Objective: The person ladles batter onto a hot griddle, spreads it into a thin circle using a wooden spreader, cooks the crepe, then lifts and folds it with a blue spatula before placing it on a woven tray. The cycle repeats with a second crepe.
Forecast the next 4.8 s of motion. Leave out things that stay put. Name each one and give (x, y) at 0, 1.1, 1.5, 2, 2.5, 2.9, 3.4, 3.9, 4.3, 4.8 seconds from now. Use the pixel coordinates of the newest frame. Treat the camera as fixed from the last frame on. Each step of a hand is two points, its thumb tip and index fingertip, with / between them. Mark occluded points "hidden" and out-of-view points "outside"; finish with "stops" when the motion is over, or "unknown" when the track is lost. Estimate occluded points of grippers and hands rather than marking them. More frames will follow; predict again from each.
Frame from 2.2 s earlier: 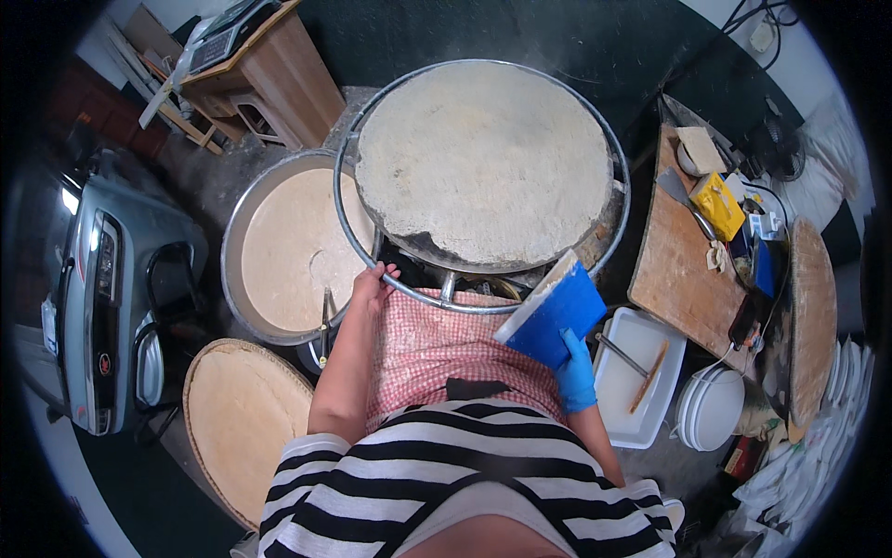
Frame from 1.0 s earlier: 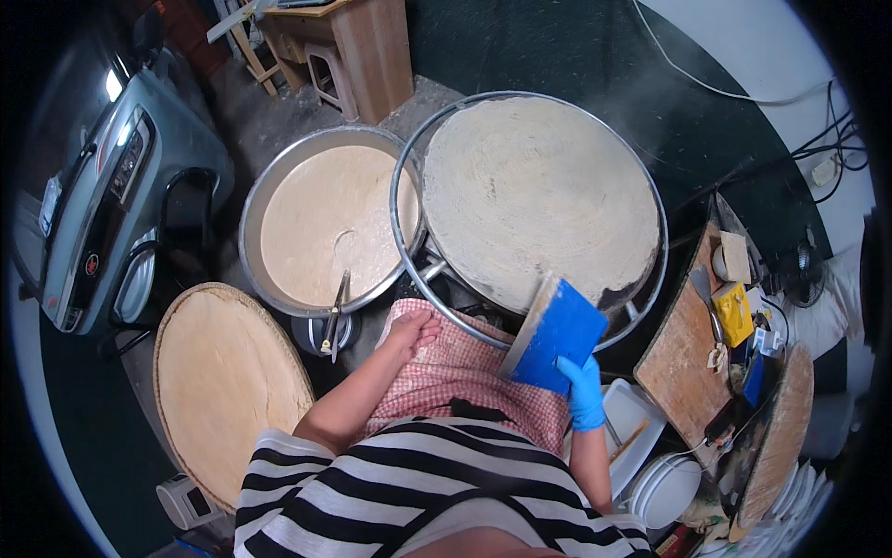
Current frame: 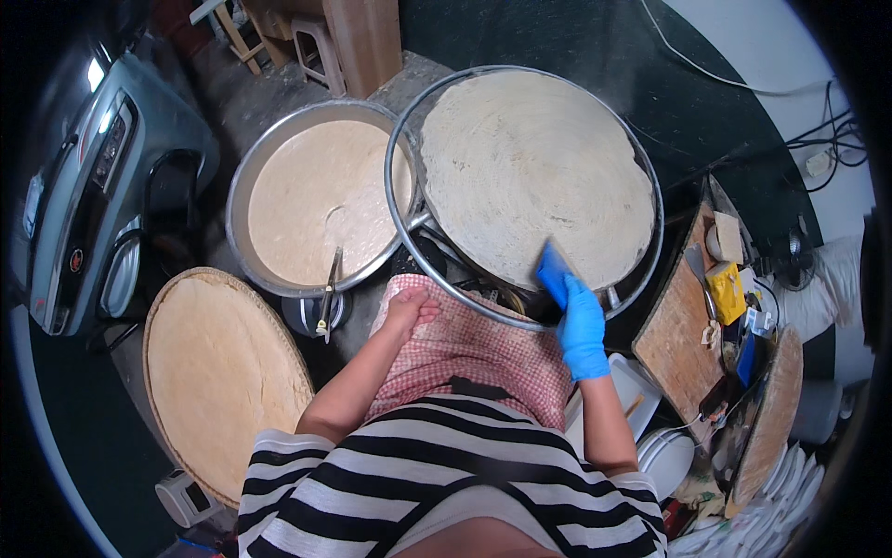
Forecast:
blue flat spatula: (555, 272) (553, 335) stops
left hand: (425, 290)/(427, 294) (424, 289)/(427, 294) (423, 289)/(427, 294) (426, 287)/(428, 298) (421, 275)/(427, 281) (414, 251)/(419, 257) (415, 251)/(418, 258) (400, 257)/(418, 260) stops
right hand: (564, 302)/(562, 279) (566, 349)/(564, 339) (569, 346)/(566, 337) (569, 345)/(567, 337) (566, 346)/(562, 333) (562, 348)/(556, 335) (553, 353)/(551, 337) stops

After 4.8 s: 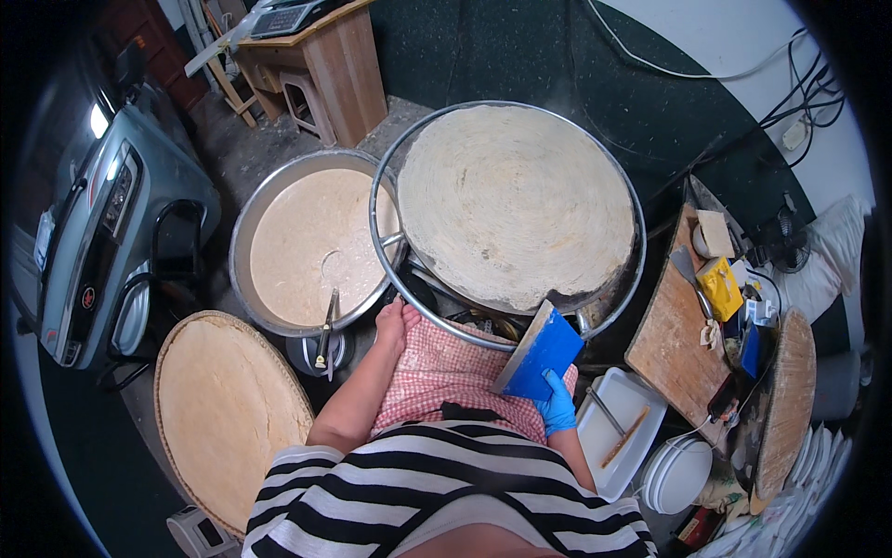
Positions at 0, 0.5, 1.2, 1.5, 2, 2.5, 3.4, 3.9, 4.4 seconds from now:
blue flat spatula: (541, 352) (540, 353) (542, 354) (543, 355) (544, 355) (544, 356) (452, 308) (427, 275) (416, 250)
left hand: (397, 297)/(408, 302) (391, 296)/(407, 301) (390, 295)/(407, 301) (389, 295)/(407, 301) (409, 299)/(414, 302) (460, 331)/(467, 337) (471, 341)/(476, 343) (395, 264)/(404, 270) (475, 336)/(476, 341)
right hand: (547, 371)/(544, 356) (546, 372)/(544, 356) (547, 372)/(545, 356) (548, 372)/(545, 356) (548, 372)/(545, 357) (550, 374)/(555, 354) (486, 329)/(474, 306) (460, 295)/(449, 279) (447, 268)/(438, 253)

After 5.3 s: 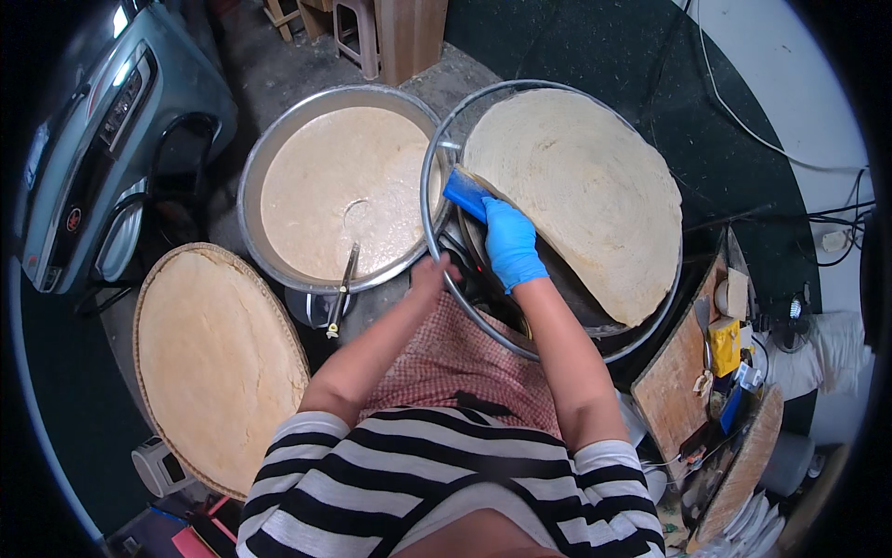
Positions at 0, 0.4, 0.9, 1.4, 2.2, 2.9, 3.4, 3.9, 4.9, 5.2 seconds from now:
blue flat spatula: (467, 193) (468, 184) (475, 175) (507, 168) (569, 152) (589, 240) (568, 280) (621, 336) (644, 267) (632, 267)
large thin round crepe: (574, 195) (576, 195) (579, 193) (593, 195) (624, 203) (619, 201) (602, 197) (590, 191) (230, 336) (210, 374)
left hand: (447, 254)/(450, 265) (453, 264)/(456, 274) (448, 266)/(456, 277) (515, 361)/(517, 370) (443, 318)/(448, 321) (441, 318)/(446, 319) (487, 244)/(488, 204) (564, 275)/(569, 270) (212, 403)/(213, 396) (249, 434)/(249, 432)
right hand: (496, 215)/(488, 201) (494, 206)/(489, 194) (498, 197)/(495, 188) (530, 177)/(531, 174) (581, 167)/(581, 169) (616, 202)/(629, 199) (579, 304)/(581, 296) (612, 374)/(622, 352) (632, 292)/(650, 274) (625, 290)/(642, 270)

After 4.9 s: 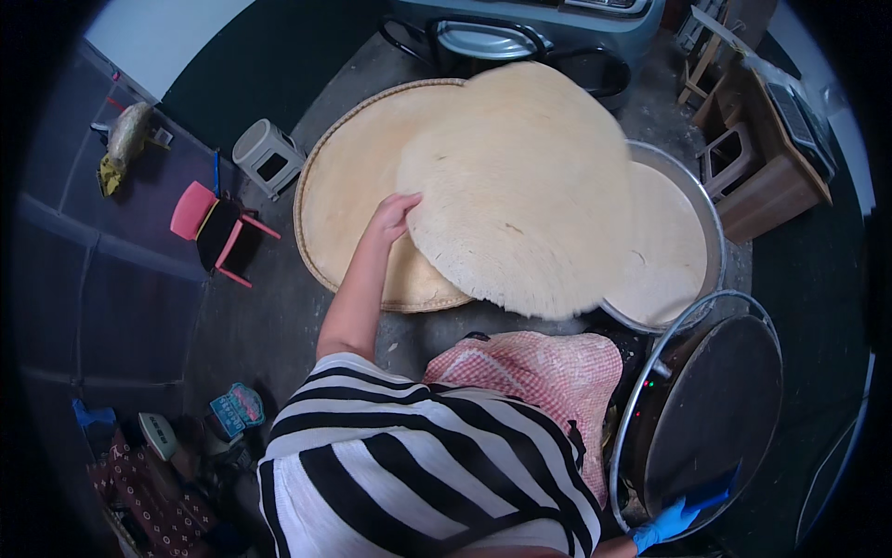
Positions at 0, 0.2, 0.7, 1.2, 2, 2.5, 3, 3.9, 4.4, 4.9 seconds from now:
blue flat spatula: (714, 488) (715, 479) (699, 490) outside outside stops
large thin round crepe: (516, 193) (433, 179) (428, 193) (449, 182) stops
long metal ladle: (603, 276) (603, 276) (603, 276) (603, 276) (617, 282) (645, 263) (635, 265) (626, 293) (625, 288) (638, 274)
left hand: (426, 192)/(431, 190) (383, 238)/(383, 237) (361, 267)/(352, 271) (517, 251)/(512, 237) (599, 276)/(597, 286) (604, 280)/(603, 270) (604, 281)/(599, 276) (598, 290)/(602, 303) (591, 280)/(598, 295) (600, 263)/(607, 279)
right hand: (683, 498)/(697, 502) (687, 490)/(702, 493) (674, 504)/(687, 507) outside (512, 540)/(510, 531) (488, 538)/(488, 532) (527, 528)/(523, 521) (519, 535)/(513, 528) (502, 536)/(495, 528) (505, 542)/(498, 538)

